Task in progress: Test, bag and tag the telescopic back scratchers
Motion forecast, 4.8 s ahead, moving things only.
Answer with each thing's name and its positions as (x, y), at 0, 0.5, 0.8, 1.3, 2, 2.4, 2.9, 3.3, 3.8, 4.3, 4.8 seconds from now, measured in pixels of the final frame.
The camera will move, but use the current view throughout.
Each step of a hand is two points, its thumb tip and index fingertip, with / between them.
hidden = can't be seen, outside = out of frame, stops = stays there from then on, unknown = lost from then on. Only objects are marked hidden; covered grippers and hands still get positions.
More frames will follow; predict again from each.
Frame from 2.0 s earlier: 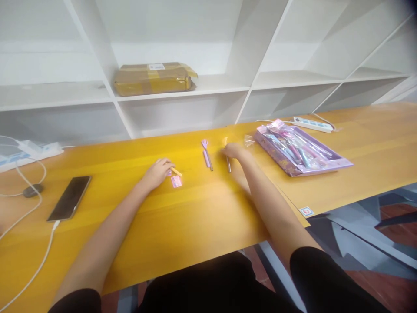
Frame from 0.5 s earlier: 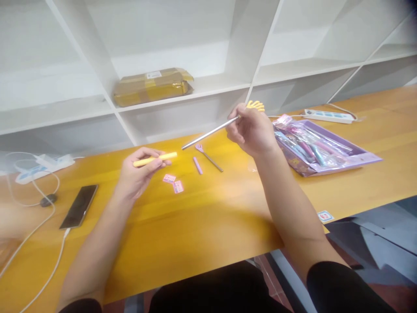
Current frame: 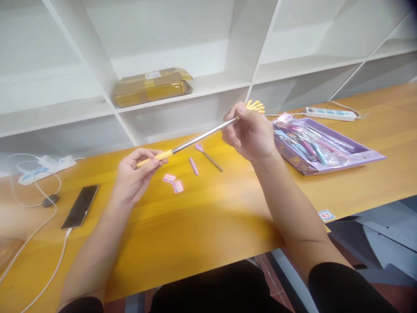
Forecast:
telescopic back scratcher with yellow claw: (218, 129) (212, 132) (211, 134) (209, 138) (196, 151) (194, 154) (184, 154) (181, 166) (176, 149) (185, 139) (183, 138)
yellow handle grip: (154, 158) (150, 158) (149, 159) (151, 163) (158, 167) (161, 168) (159, 166) (159, 172) (126, 166) (95, 159) (94, 157)
left hand: (160, 161)/(152, 161) (158, 161)/(148, 161) (159, 162)/(147, 163) (161, 163)/(151, 166) (169, 167)/(157, 172) (172, 168)/(162, 173) (163, 168)/(168, 163) (166, 174)/(165, 173) (126, 158)/(121, 167) (101, 163)/(93, 168) (98, 161)/(91, 166)
right hand: (235, 102)/(232, 118) (227, 106)/(222, 123) (227, 109)/(220, 124) (224, 116)/(218, 131) (207, 138)/(201, 150) (208, 141)/(200, 154) (191, 144)/(188, 142) (194, 161)/(196, 166) (220, 133)/(224, 143) (268, 110)/(270, 123) (264, 120)/(260, 123)

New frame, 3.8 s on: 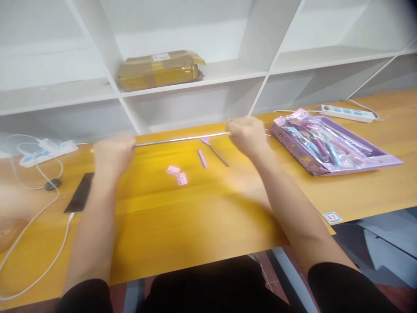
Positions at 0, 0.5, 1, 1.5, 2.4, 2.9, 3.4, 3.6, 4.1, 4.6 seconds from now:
telescopic back scratcher with yellow claw: (182, 139) (193, 129) (191, 128) (193, 129) (185, 160) (184, 160) (184, 160) (184, 159) (184, 136) (185, 134)
yellow handle grip: (130, 153) (97, 145) (96, 142) (101, 145) hidden hidden hidden hidden (88, 149) (88, 148)
left hand: (130, 145)/(124, 154) (103, 148)/(95, 153) (101, 146)/(93, 151) (104, 149)/(98, 155) (161, 166)/(164, 172) (162, 166)/(163, 171) (163, 166)/(164, 172) (161, 163)/(162, 169) (87, 153)/(81, 157) (91, 152)/(82, 155)
right hand: (231, 125)/(234, 136) (285, 103)/(286, 117) (279, 114)/(274, 117) (284, 116)/(277, 117) (204, 156)/(199, 158) (203, 156)/(199, 158) (203, 156)/(200, 158) (205, 154)/(200, 158) (266, 115)/(267, 125) (268, 115)/(269, 124)

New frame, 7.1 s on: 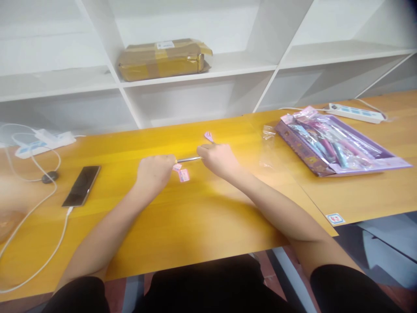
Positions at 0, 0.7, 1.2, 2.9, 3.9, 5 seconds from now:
telescopic back scratcher with yellow claw: (188, 160) (188, 158) (183, 129) (191, 155) (185, 166) (189, 146)
yellow handle grip: hidden hidden (89, 140) (161, 160) (163, 166) (183, 162)
left hand: (163, 165)/(166, 169) (164, 164)/(166, 169) (82, 138)/(82, 148) (159, 153)/(160, 161) (172, 163)/(172, 169) (185, 163)/(190, 159)
right hand: (211, 155)/(203, 157) (210, 153)/(204, 158) (272, 108)/(275, 121) unknown

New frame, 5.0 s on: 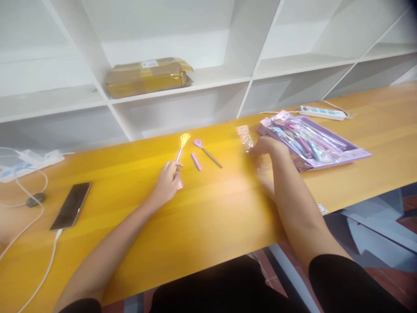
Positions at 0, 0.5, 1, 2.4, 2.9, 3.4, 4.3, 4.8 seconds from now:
telescopic back scratcher with yellow claw: (180, 155) (175, 155) hidden (186, 153) (183, 156) (180, 155) (149, 157) (141, 155)
yellow handle grip: (175, 171) (172, 171) hidden hidden hidden hidden (171, 157) (170, 153)
clear plastic sleeve: (253, 152) (246, 137) (164, 149) (87, 138) (95, 137) (101, 141) (107, 155) (115, 157)
right hand: (251, 152)/(258, 151) (253, 128)/(251, 128) (176, 151)/(186, 151) (187, 153)/(197, 165) (185, 156)/(188, 166) (180, 156)/(182, 161) (179, 157)/(187, 167) (184, 154)/(188, 162)

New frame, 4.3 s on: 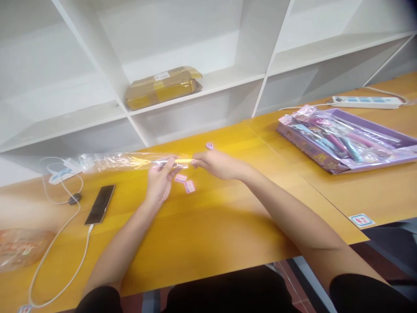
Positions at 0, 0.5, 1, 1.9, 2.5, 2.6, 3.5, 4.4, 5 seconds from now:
telescopic back scratcher with yellow claw: (163, 162) (155, 160) (144, 162) (160, 157) (164, 152) (164, 152) (166, 152) (160, 150) (167, 147)
yellow handle grip: (183, 161) (181, 158) (165, 164) (171, 164) (175, 162) (176, 161) stops
clear plastic sleeve: (127, 162) (134, 163) (143, 162) (160, 157) (161, 150) (162, 149) (164, 150) (156, 147) (165, 144)
left hand: (175, 158)/(174, 159) (171, 155)/(170, 157) (182, 162)/(182, 163) (184, 164)/(182, 166) (187, 166)/(188, 169) (187, 166)/(188, 170) (192, 174)/(188, 178) (193, 173)/(188, 185) (189, 172)/(188, 183)
right hand: (190, 161)/(198, 170) (194, 158)/(199, 165) (183, 164)/(191, 165) (189, 175)/(188, 174) (186, 172)/(189, 171) (186, 171)/(190, 168) (184, 170)/(191, 163) (179, 166)/(196, 173) (182, 165)/(192, 177)

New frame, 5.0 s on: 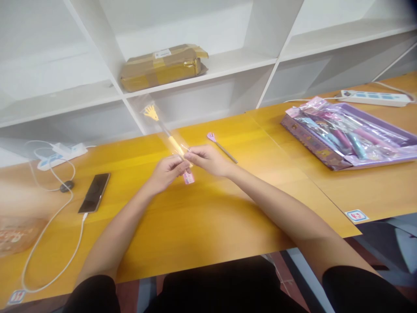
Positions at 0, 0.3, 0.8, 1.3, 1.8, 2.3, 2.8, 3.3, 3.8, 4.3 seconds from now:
telescopic back scratcher with yellow claw: (167, 134) (166, 129) (166, 126) (167, 125) (183, 130) (168, 174) (169, 181) (170, 185) (175, 191) (181, 197)
yellow handle grip: (179, 150) (180, 148) (181, 152) (181, 151) (184, 154) (177, 193) (176, 199) (178, 205) (182, 213) (187, 222)
clear plastic sleeve: (164, 130) (162, 124) (163, 121) (164, 119) (182, 122) (167, 171) (169, 176) (169, 182) (175, 187) (181, 193)
left hand: (190, 162)/(187, 174) (188, 161)/(186, 173) (186, 165)/(190, 175) (185, 166)/(187, 175) (185, 164)/(184, 161) (153, 138)/(153, 135) (156, 145)/(156, 137) (148, 136)/(145, 133) (158, 141)/(156, 140) (168, 148)/(170, 150)
right hand: (183, 154)/(193, 167) (185, 152)/(193, 165) (188, 156)/(193, 168) (185, 160)/(192, 168) (186, 160)/(189, 161) (183, 199)/(185, 198) (184, 203)/(186, 202) (191, 181)/(191, 178) (192, 185)/(191, 177) (199, 186)/(197, 180)

